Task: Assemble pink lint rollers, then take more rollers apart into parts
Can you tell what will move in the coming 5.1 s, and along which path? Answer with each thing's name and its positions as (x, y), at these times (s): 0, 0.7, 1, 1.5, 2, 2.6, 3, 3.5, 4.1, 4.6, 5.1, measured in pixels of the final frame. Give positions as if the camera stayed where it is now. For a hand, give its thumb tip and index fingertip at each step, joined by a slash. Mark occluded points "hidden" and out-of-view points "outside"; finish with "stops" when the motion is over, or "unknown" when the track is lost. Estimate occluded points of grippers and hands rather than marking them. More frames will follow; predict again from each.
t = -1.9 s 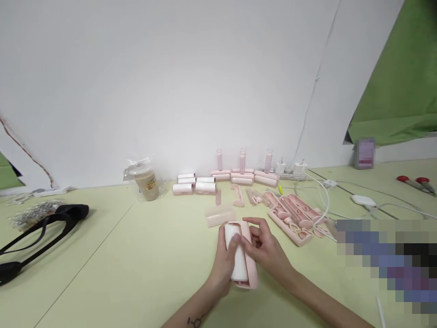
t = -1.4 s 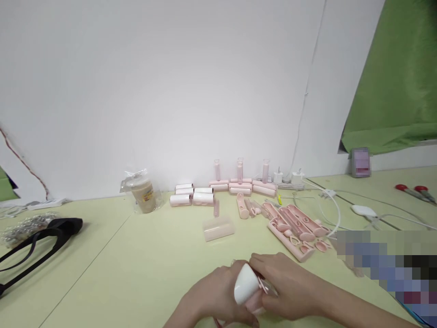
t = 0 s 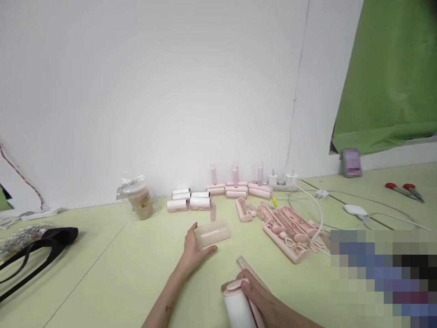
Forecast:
white lint roll: (238, 310) (241, 282) (240, 286) (252, 292) (246, 283) (246, 283) (245, 283) (245, 283) (239, 283) (238, 283) (237, 281)
pink roller frame: (253, 308) (238, 267) (239, 269) (250, 278) (245, 269) (244, 270) (241, 269) stops
translucent roller cover: (213, 235) (254, 297) (254, 297) (254, 300) (249, 290) (248, 290) (247, 290) (247, 291) (240, 289) stops
translucent pink handle: (251, 272) (251, 272) (251, 272) (250, 255) (250, 239) (247, 251) (248, 257) (242, 253) (236, 247) stops
pink heart-shaped handle cap: hidden hidden hidden hidden hidden hidden hidden hidden hidden (244, 219) (225, 225)
left hand: (212, 243)/(198, 224) (242, 308)/(234, 258) (240, 308)/(234, 261) (239, 306)/(231, 258) (234, 297)/(228, 259) (234, 297)/(229, 267) (235, 296)/(229, 267) (233, 295)/(228, 268) (239, 263)/(225, 224) (254, 246)/(249, 247) (254, 249)/(246, 251)
right hand: (244, 275)/(234, 290) (228, 271)/(223, 260) (229, 275)/(224, 264) (237, 249)/(231, 239) (248, 230)/(249, 225) (246, 243)/(247, 237) (248, 261)/(241, 254) (238, 248)/(235, 242) (314, 242)/(313, 246) (252, 223)/(241, 217) (237, 234)/(230, 224)

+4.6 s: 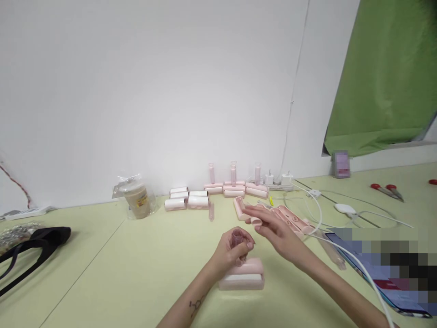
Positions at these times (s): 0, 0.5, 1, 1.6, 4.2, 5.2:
white lint roll: (241, 279) (243, 280) (242, 280) (248, 286) (226, 198) (226, 198)
pink roller frame: (243, 267) (247, 269) (246, 269) (250, 274) (226, 193) (226, 193)
translucent roller cover: (241, 285) (243, 286) (242, 287) (248, 293) (226, 201) (226, 201)
translucent pink handle: (238, 245) (239, 247) (239, 248) (241, 249) (225, 182) (225, 182)
pink heart-shaped handle cap: (250, 217) (236, 224) (236, 227) (239, 225) (225, 170) (225, 170)
white lint roll: (198, 200) (198, 200) (198, 200) hidden (194, 203) (247, 249)
translucent roller cover: (198, 206) (198, 206) (198, 206) hidden (193, 209) (221, 228)
left hand: (255, 243)/(250, 245) (255, 246)/(247, 248) (254, 249)/(247, 247) (225, 227)/(247, 241) (152, 239)/(173, 241) (216, 211)/(216, 209)
right hand: (254, 221)/(243, 215) (239, 232)/(232, 222) (236, 236)/(235, 236) (230, 228)/(230, 245) (196, 205)/(197, 199) (244, 233)/(232, 241)

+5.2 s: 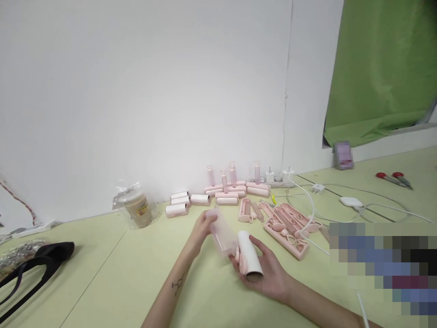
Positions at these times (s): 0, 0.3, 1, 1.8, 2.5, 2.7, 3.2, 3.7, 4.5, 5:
white lint roll: (249, 255) (251, 256) (241, 277) (240, 284) (222, 254) (232, 259) (243, 275) (254, 288) (238, 282) (195, 250)
translucent roller cover: (222, 233) (220, 242) (224, 245) stops
round pink end cap: (239, 256) (238, 254) (230, 291) (245, 256) (210, 232) (221, 243) (245, 279) (268, 312) (240, 316) (199, 269)
round pink end cap: (243, 266) (243, 265) (233, 307) (267, 277) (251, 261) hidden hidden hidden (235, 249) hidden
left hand: (216, 216)/(217, 213) (212, 240)/(205, 226) (240, 259)/(234, 244) (248, 282)/(238, 244) (214, 239)/(205, 235) (227, 256)/(215, 248) (242, 287)/(245, 291) (258, 318)/(260, 274) (224, 246)/(225, 237) (188, 233)/(197, 237)
right hand: (247, 237)/(235, 246) (249, 237)/(237, 242) (241, 251)/(232, 283) (240, 249)/(242, 262) (247, 239)/(244, 244) (242, 269)/(237, 250) (241, 251)/(237, 253) (245, 250)/(230, 252) (244, 313)/(232, 256) (225, 203)/(225, 199)

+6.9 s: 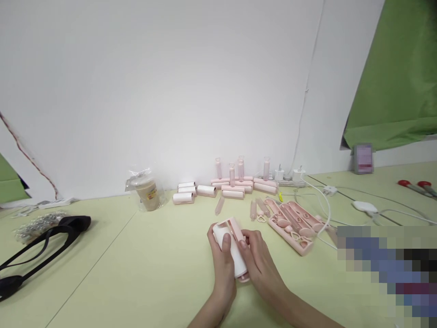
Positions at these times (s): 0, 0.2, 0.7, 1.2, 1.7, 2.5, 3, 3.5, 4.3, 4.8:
white lint roll: (231, 251) (230, 248) (238, 264) (239, 280) (229, 256) (244, 253) (245, 264) stops
translucent roller cover: (226, 233) (226, 233) (226, 233) (226, 233) (226, 233) (249, 268) stops
pink roller frame: (240, 245) (242, 250) (245, 278) (248, 290) (239, 261) (244, 241) (242, 251) stops
translucent pink handle: (219, 205) (219, 205) (219, 205) (219, 205) (219, 205) (219, 205) (219, 205) (219, 205) (253, 235) (248, 232)
left hand: (228, 228)/(222, 225) (240, 231)/(227, 223) (244, 294)/(246, 252) (239, 307)/(245, 277) (236, 268)/(237, 254) (235, 276)/(229, 247) (235, 278)/(229, 245) (233, 277)/(227, 241) (234, 274)/(230, 247) (234, 274)/(230, 247)
right hand: (241, 242)/(235, 238) (247, 236)/(240, 226) (254, 276)/(250, 271) (260, 289)/(253, 287) (245, 269)/(238, 262) (252, 245)/(242, 235) (250, 258)/(244, 258) (212, 202)/(214, 199) (244, 245)/(245, 236) (240, 243)/(251, 239)

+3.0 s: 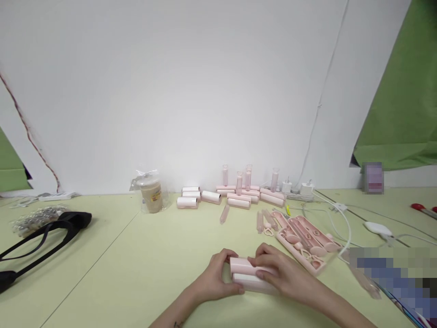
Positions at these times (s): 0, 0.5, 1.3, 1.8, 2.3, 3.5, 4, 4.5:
pink roller frame: (251, 267) (252, 268) (252, 269) (253, 269) (251, 267) (262, 272) stops
translucent pink handle: (225, 213) (224, 214) (262, 250) (257, 246) (250, 248) (253, 248) (255, 252) (254, 253)
left hand: (242, 297)/(236, 258) (240, 295)/(234, 253) (241, 291)/(237, 261) (241, 292)/(237, 261) (237, 294)/(233, 258) (238, 223)/(259, 255) (250, 232)/(259, 243) (257, 233)/(256, 248)
right hand: (260, 275)/(253, 275) (218, 210)/(219, 207) (255, 261)/(255, 250) (250, 258)/(262, 255) (266, 250)/(260, 239) (252, 230)/(252, 238) (248, 233)/(248, 243) (248, 238)/(242, 239)

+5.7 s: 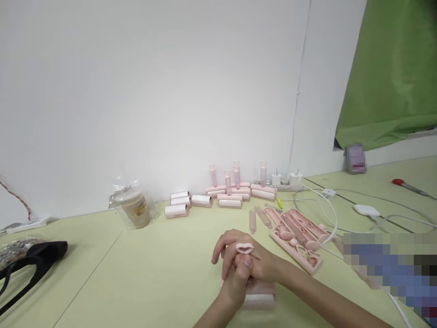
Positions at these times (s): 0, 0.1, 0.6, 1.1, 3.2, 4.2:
white lint roll: (258, 298) (260, 299) (258, 302) (238, 282) (233, 212) (233, 212)
translucent roller cover: (258, 305) (260, 306) (259, 312) (240, 294) (233, 216) (233, 216)
pink roller frame: (258, 287) (260, 289) (260, 294) (236, 275) (232, 205) (232, 205)
translucent pink handle: (246, 267) (248, 268) (249, 274) (233, 252) (230, 194) (230, 194)
pink heart-shaped handle cap: (244, 248) (246, 250) (245, 249) (230, 227) (230, 180) (230, 180)
white lint roll: (201, 200) (201, 200) (201, 200) (201, 200) (269, 260) (270, 269)
translucent roller cover: (201, 204) (201, 204) (201, 204) (201, 204) (248, 255) (230, 249)
left hand: (248, 254)/(253, 257) (249, 254)/(252, 254) (239, 253)/(248, 269) (218, 233)/(227, 233) (256, 223)/(248, 225) (227, 259)/(215, 236)
right hand: (231, 260)/(228, 286) (229, 260)/(227, 281) (236, 258)/(234, 256) (246, 278)/(231, 237) (267, 246)/(251, 255) (264, 261)/(254, 268)

